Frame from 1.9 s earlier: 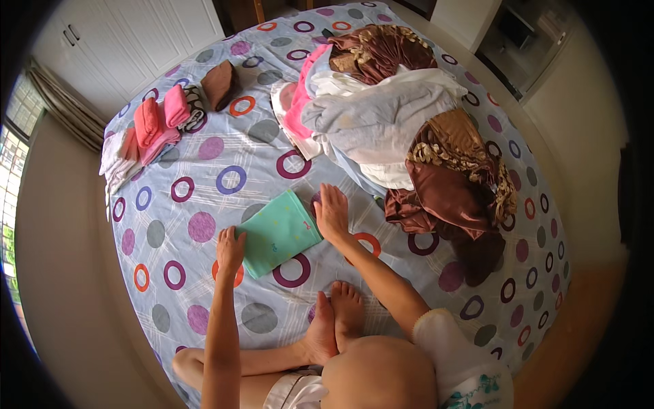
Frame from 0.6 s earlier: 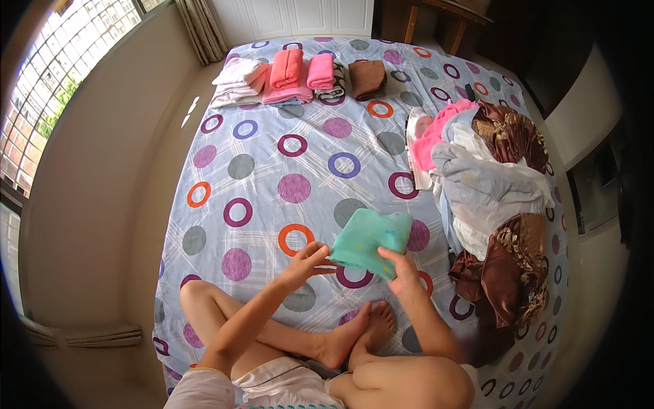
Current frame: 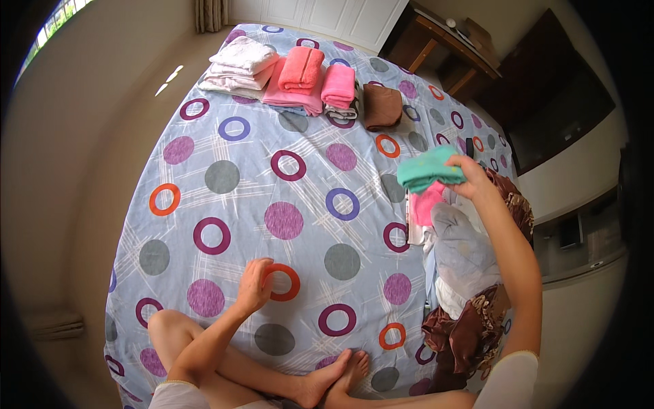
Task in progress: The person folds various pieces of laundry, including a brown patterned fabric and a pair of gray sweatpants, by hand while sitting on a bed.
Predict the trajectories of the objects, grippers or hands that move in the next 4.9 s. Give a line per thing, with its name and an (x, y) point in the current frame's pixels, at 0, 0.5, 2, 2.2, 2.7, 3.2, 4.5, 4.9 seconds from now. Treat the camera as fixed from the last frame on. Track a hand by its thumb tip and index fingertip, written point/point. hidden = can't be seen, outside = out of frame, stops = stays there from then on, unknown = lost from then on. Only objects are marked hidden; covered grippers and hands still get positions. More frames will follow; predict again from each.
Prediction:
folded mint green towel: (429, 169) (382, 104) (376, 99) stops
brown and gold floral cover: (491, 338) (491, 338) (491, 338) (491, 338) (491, 338) (489, 340) (496, 343) (357, 246)
left hand: (270, 274)/(271, 261) (263, 282)/(263, 267) (225, 271)/(227, 257) (236, 275)/(241, 258) (228, 268)/(231, 252) (224, 268)/(226, 250) (303, 283)/(302, 254) (229, 238)/(232, 204)
right hand: (446, 162)/(440, 159) (399, 121)/(411, 115) unknown

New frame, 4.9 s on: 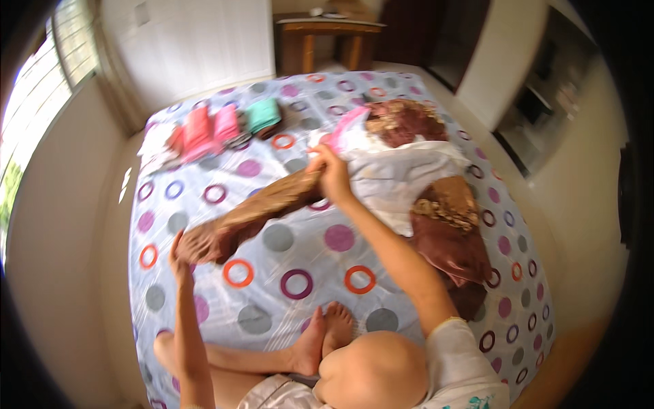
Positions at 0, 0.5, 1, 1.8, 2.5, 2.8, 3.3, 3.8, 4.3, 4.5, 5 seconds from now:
brown and gold floral cover: (253, 213) (284, 258) (273, 259) stops
left hand: (186, 251)/(182, 231) (225, 294)/(237, 281) (256, 269)/(237, 252) (269, 273)/(254, 255) (260, 302)/(249, 281) (282, 308)/(280, 301) (282, 312)/(290, 297) (270, 299)/(258, 277) (279, 293)/(262, 269) (270, 297)/(250, 275) (257, 252)/(259, 230)
right hand: (316, 170)/(308, 154) (361, 239)/(352, 241) (328, 221)/(328, 210) (326, 251)/(327, 235) (344, 252)/(343, 241) (329, 276)/(335, 283) (320, 280)/(321, 275) (381, 279)/(390, 266) (283, 284)/(281, 263) (293, 273)/(293, 253) (274, 238)/(270, 223)

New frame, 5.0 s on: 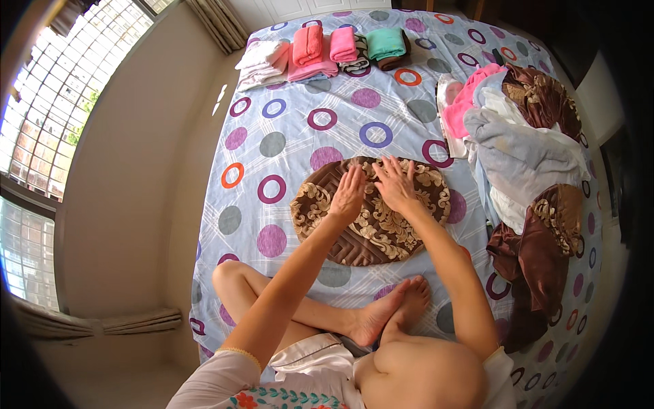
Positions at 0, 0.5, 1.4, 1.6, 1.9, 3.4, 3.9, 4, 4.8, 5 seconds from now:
left hand: (353, 193)/(362, 169) (344, 189)/(324, 170) (309, 195)/(296, 180) (291, 200)/(281, 197) (301, 197)/(301, 207) (344, 232)/(326, 212) (378, 247)/(371, 223) (379, 251)/(372, 227) (387, 265)/(384, 236) (386, 265)/(382, 236)
right hand: (377, 183)/(376, 164) (418, 181)/(425, 165) (436, 184)/(440, 169) (427, 190)/(432, 174) (325, 257)/(326, 248) (388, 237)/(391, 214) (378, 243)/(377, 224) (382, 247)/(380, 228) (376, 257)/(374, 236) (382, 259)/(381, 235)

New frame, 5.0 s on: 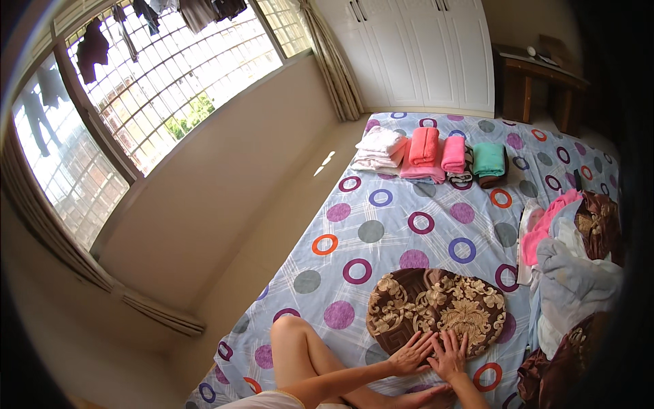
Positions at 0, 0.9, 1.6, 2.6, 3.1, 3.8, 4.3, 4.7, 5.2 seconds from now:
left hand: (429, 366)/(437, 339) (420, 357)/(434, 347) (407, 353)/(421, 332) (413, 269)/(404, 267) (406, 269)/(401, 269) (411, 287)/(403, 265) (405, 312)/(399, 288) (398, 290)/(388, 272) (439, 276)/(437, 269)
right hand: (428, 360)/(436, 339) (439, 354)/(435, 346) (486, 340)/(487, 327) (472, 278)/(482, 275) (481, 281)/(483, 279) (479, 289)/(487, 277) (458, 318)/(468, 301) (500, 320)/(508, 310) (430, 367)/(423, 367)

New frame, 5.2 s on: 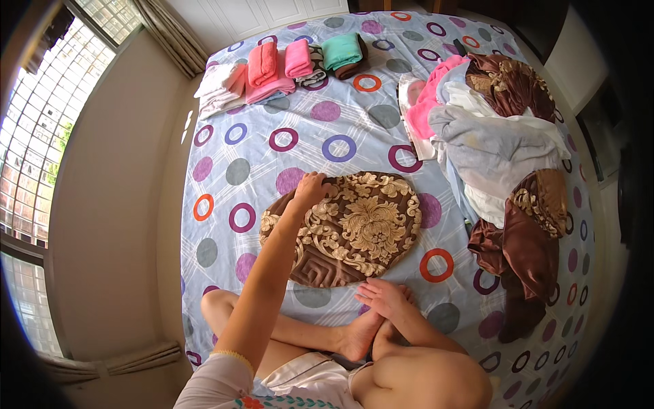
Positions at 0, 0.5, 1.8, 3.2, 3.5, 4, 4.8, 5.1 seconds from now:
brown and gold floral cover: (341, 228) (332, 230) (357, 198) (355, 205) stops
left hand: (329, 186)/(324, 179) (309, 183)/(306, 189) (311, 196)/(316, 197) (342, 195)/(334, 173) (348, 193)/(330, 172) (358, 189)/(351, 168) (368, 213)/(353, 193) (356, 226)/(340, 202)
right hand: (368, 279)/(364, 281) (350, 263)/(352, 255) (392, 186)/(398, 191) (342, 193)/(344, 172) (356, 189)/(365, 167) (351, 181)/(354, 164) (378, 211)/(380, 192) (380, 218)/(382, 196)

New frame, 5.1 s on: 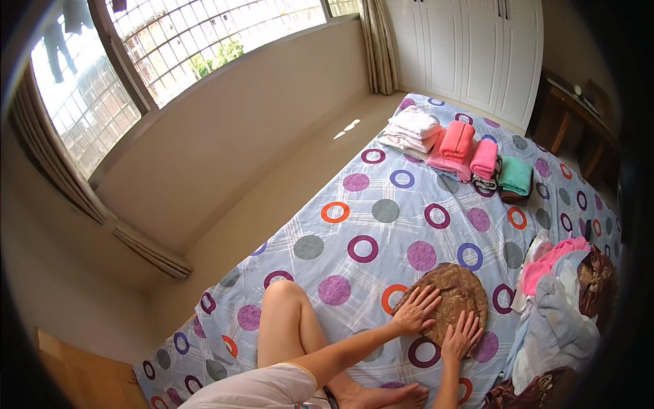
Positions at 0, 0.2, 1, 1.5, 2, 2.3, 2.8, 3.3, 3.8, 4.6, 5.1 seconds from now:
brown and gold floral cover: (446, 306) (446, 306) (446, 306) (446, 306) (446, 306) (446, 306) (452, 303) (433, 338) (428, 328) (437, 319) (440, 318)
left hand: (435, 321)/(440, 295) (427, 311)/(424, 285) (417, 315)/(419, 288) (447, 302)/(452, 277) (425, 283)/(426, 257) (407, 331)/(428, 310) (403, 305)/(428, 301) (378, 326)/(402, 341) (388, 310)/(405, 313) (419, 283)/(419, 281) (426, 287)/(425, 274)
right hand: (452, 327)/(466, 313) (465, 334)/(480, 322) (458, 339)/(475, 327) (454, 296)/(467, 281) (490, 340)/(504, 331) (456, 351)/(466, 329) (463, 341)/(462, 324) (442, 374)/(439, 355) (460, 323)/(436, 329) (473, 336)/(470, 338) (474, 330)/(471, 336)

